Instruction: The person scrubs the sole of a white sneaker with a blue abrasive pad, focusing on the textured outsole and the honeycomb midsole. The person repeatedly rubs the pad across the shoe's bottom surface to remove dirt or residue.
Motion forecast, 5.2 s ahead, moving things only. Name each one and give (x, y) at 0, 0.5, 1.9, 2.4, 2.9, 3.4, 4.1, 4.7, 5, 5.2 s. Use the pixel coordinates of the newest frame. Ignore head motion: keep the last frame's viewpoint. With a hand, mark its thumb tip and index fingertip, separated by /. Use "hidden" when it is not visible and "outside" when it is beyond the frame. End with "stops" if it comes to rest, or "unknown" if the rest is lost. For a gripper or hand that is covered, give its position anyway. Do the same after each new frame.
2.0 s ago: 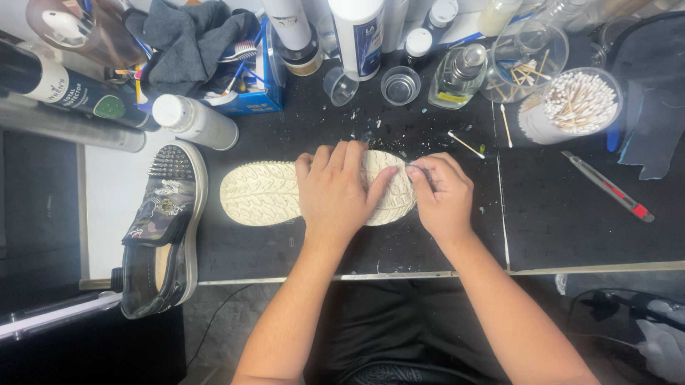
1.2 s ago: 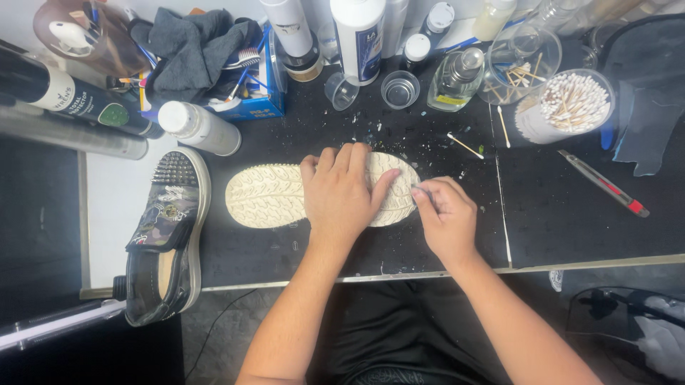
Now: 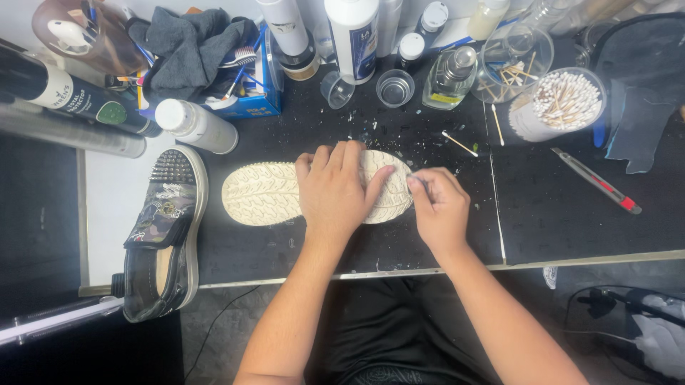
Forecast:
small blue abrasive pad: (413, 176) (420, 179) (421, 174) (423, 184) (422, 171) (422, 188) (420, 185) (423, 185) (423, 174) (422, 172)
right hand: (411, 179)/(413, 178) (427, 187)/(423, 177) (413, 175)/(415, 175) (412, 179)/(412, 177) (413, 176)/(413, 174) (411, 180)/(412, 178) (409, 177)/(410, 177) (411, 180)/(412, 180) (412, 177)/(413, 177) (413, 175)/(414, 175)

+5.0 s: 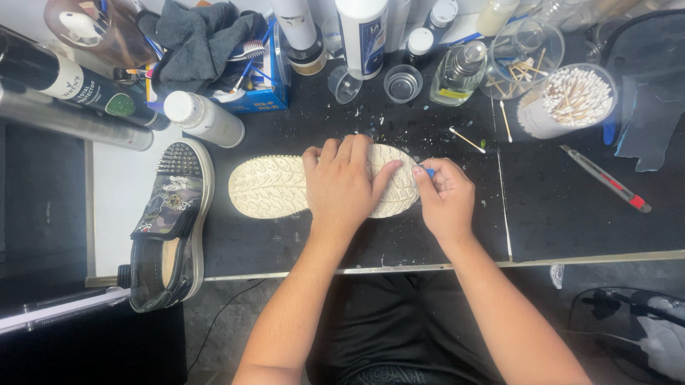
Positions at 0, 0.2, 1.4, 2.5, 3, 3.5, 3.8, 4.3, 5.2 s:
small blue abrasive pad: (427, 171) (426, 169) (423, 185) (427, 184) (424, 177) (425, 168) (425, 164) (427, 184) (443, 180)
right hand: (416, 174)/(416, 174) (417, 172)/(418, 172) (416, 182)/(422, 184) (418, 187)/(424, 183) (415, 180)/(424, 177) (414, 177)/(424, 175) (416, 172)/(427, 169) (414, 179)/(422, 176) (435, 180)/(441, 177)

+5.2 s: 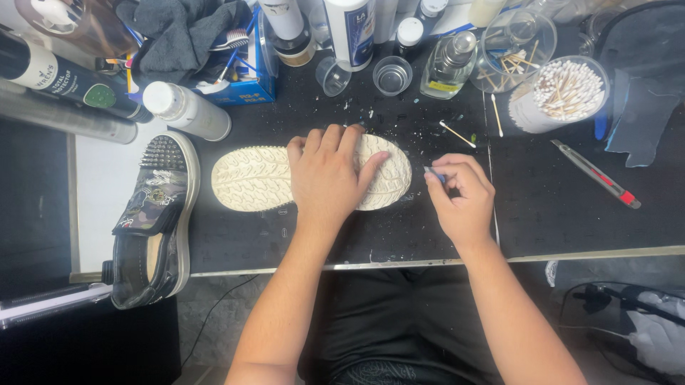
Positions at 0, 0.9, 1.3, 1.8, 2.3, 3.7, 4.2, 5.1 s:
small blue abrasive pad: (436, 174) (421, 170) (414, 165) (417, 175) (425, 171) (411, 178) stops
left hand: (386, 154)/(357, 129) (384, 159)/(355, 136) (384, 158)/(356, 137) (385, 157)/(357, 137) (384, 158)/(356, 136) (405, 188)/(399, 175) (401, 189)/(398, 174) (400, 188)/(392, 181)
right hand: (427, 175)/(433, 171) (413, 174)/(413, 177) (409, 171)/(413, 169) (414, 181)/(416, 176) (425, 175)/(427, 163) (421, 180)/(411, 167) (415, 181)/(411, 174) (411, 176)/(408, 174)

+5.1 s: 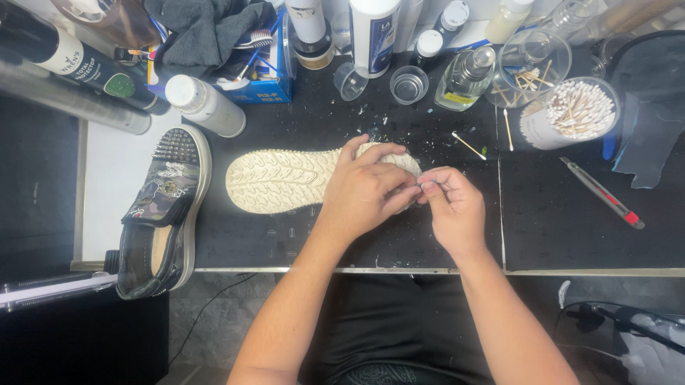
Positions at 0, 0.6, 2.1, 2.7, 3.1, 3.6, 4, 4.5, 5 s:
small blue abrasive pad: (422, 186) (426, 186) (421, 162) (419, 173) (421, 164) (420, 178) (421, 180) (416, 164) (423, 179)
left hand: (414, 191)/(406, 185) (393, 176)/(392, 143) (399, 169)/(377, 133) stops

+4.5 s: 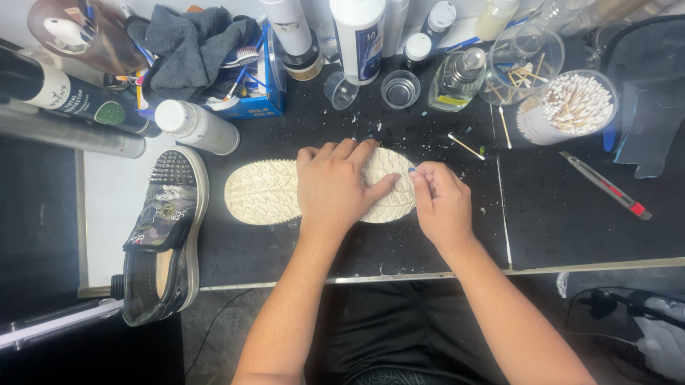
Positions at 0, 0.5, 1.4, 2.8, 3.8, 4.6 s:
small blue abrasive pad: (412, 170) (420, 184) (419, 178) (418, 159) (421, 170) (414, 160)

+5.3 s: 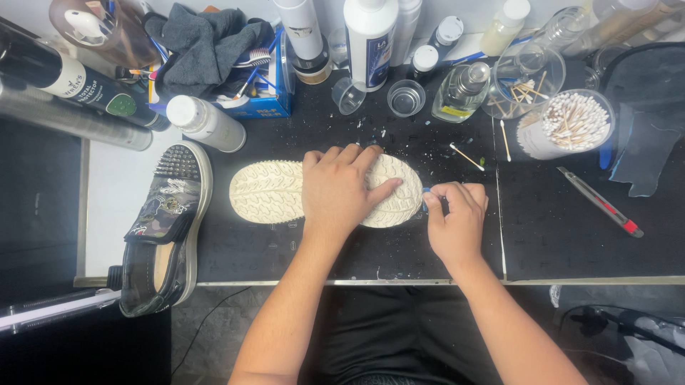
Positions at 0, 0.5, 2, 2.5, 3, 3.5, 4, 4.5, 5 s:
small blue abrasive pad: (426, 194) (423, 184) (421, 194) (403, 203) (381, 195) (393, 208) (392, 200) (392, 194) (398, 203)
left hand: (399, 182)/(376, 149) (399, 182)/(375, 150) (398, 174)/(382, 136) (397, 236)/(393, 142) (372, 233)/(376, 141) stops
right hand: (425, 195)/(431, 196) (422, 189)/(428, 189) (425, 199)/(427, 193) (410, 210)/(406, 198) (395, 205)/(391, 197) (399, 210)/(400, 204) (398, 204)/(400, 199) stops

